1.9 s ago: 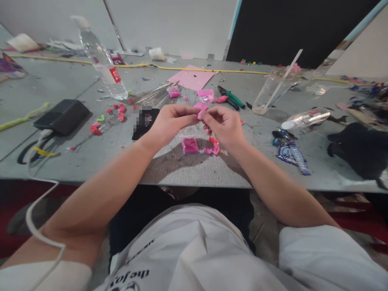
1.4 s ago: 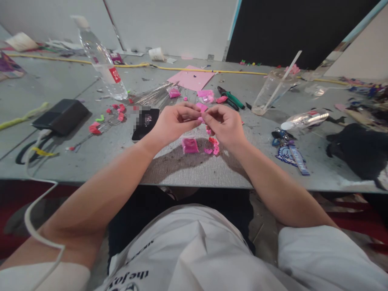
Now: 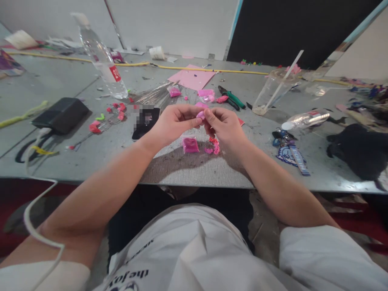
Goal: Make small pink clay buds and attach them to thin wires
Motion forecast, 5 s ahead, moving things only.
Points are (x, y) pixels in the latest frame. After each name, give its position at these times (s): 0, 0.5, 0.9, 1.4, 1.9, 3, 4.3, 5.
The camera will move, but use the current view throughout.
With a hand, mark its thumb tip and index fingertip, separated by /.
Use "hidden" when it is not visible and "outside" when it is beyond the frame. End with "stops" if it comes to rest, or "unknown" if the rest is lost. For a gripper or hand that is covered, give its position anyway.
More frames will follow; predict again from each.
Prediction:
left hand: (206, 123)/(207, 115) (205, 124)/(201, 108) (206, 126)/(203, 112) (202, 120)/(199, 114) (206, 123)/(205, 122) (203, 117)/(203, 119) (201, 118)/(199, 113) (201, 121)/(196, 114)
right hand: (204, 108)/(204, 124) (204, 108)/(206, 121) (203, 108)/(205, 122) (200, 113)/(206, 122) (201, 113)/(208, 122) (200, 118)/(199, 115) (204, 118)/(194, 114) (205, 119)/(196, 114)

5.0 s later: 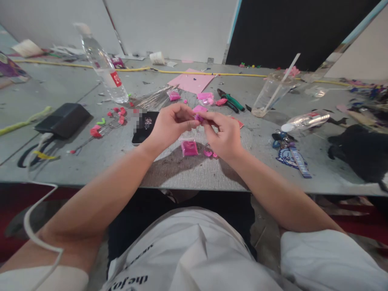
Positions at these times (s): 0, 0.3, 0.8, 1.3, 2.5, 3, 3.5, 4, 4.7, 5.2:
left hand: (200, 124)/(195, 117) (198, 123)/(201, 118) (200, 119)/(195, 112) (203, 126)/(202, 122) (199, 126)/(199, 122) (200, 125)/(199, 117) (200, 122)/(202, 120) (197, 118)/(199, 113) (203, 124)/(193, 122) (197, 123)/(202, 117)
right hand: (204, 122)/(195, 117) (200, 123)/(198, 113) (200, 122)/(196, 124) (200, 118)/(199, 121) (199, 124)/(196, 124) (200, 129)/(194, 122) (201, 119)/(200, 124) (197, 127)/(195, 121) (202, 127)/(198, 125) (196, 122)/(200, 116)

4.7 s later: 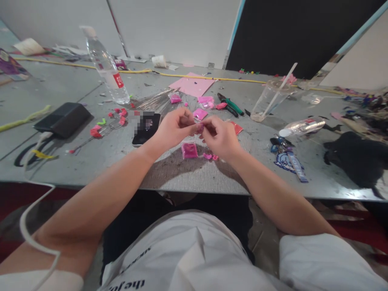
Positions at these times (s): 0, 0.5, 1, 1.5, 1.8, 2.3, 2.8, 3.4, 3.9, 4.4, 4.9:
left hand: (204, 128)/(194, 125) (198, 126)/(203, 121) (205, 128)/(205, 128) (199, 130)/(202, 120) (201, 130)/(202, 118) (204, 133)/(198, 133) (196, 126)/(199, 125) (202, 126)/(202, 121) (202, 125)/(194, 137) (200, 125)/(200, 126) (204, 128)/(196, 126)
right hand: (202, 131)/(199, 128) (197, 125)/(201, 120) (204, 133)/(200, 131) (194, 129)/(199, 126) (199, 127)/(199, 125) (197, 128)/(198, 125) (197, 130)/(197, 126) (199, 125)/(197, 127) (201, 124)/(203, 123) (201, 129)/(199, 130) (202, 129)/(197, 127)

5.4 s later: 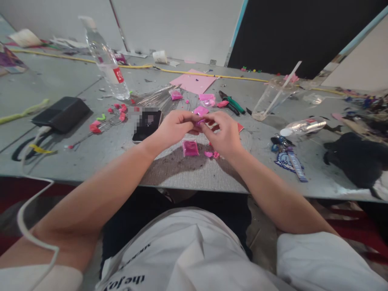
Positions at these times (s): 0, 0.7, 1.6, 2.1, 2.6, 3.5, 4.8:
right hand: (201, 124)/(199, 120) (202, 126)/(200, 123) (209, 126)/(203, 120) (199, 128)/(199, 128) (201, 129)/(197, 126) (197, 128)/(195, 119) (199, 125)/(207, 121)

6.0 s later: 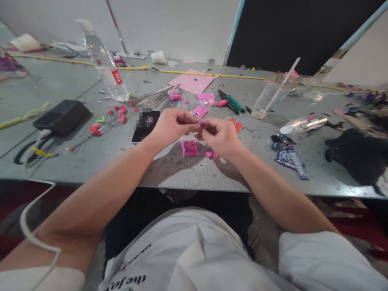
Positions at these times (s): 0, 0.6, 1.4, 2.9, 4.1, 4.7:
left hand: (203, 128)/(197, 125) (202, 131)/(202, 126) (203, 128)/(197, 124) (201, 125)/(200, 121) (199, 127)/(206, 124) (196, 123)/(202, 124)
right hand: (195, 130)/(193, 127) (198, 128)/(196, 125) (198, 127)/(199, 124) (202, 127)/(195, 124) (201, 122)/(199, 122) (196, 123)/(197, 123)

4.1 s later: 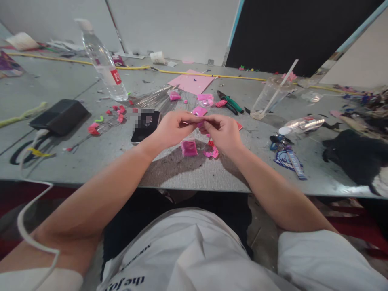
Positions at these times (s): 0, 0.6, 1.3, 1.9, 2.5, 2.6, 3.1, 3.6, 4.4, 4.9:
left hand: (198, 127)/(205, 124) (196, 123)/(202, 124) (197, 124)/(202, 117) (200, 126)/(199, 117) (202, 127)/(201, 123) stops
right hand: (200, 123)/(198, 122) (196, 124)/(197, 124) (198, 126)/(202, 122) (199, 128)/(195, 125) (199, 132)/(197, 127) (198, 129)/(195, 125) (204, 127)/(199, 127) (202, 127)/(198, 127) (200, 129)/(198, 129) (198, 125)/(201, 125)

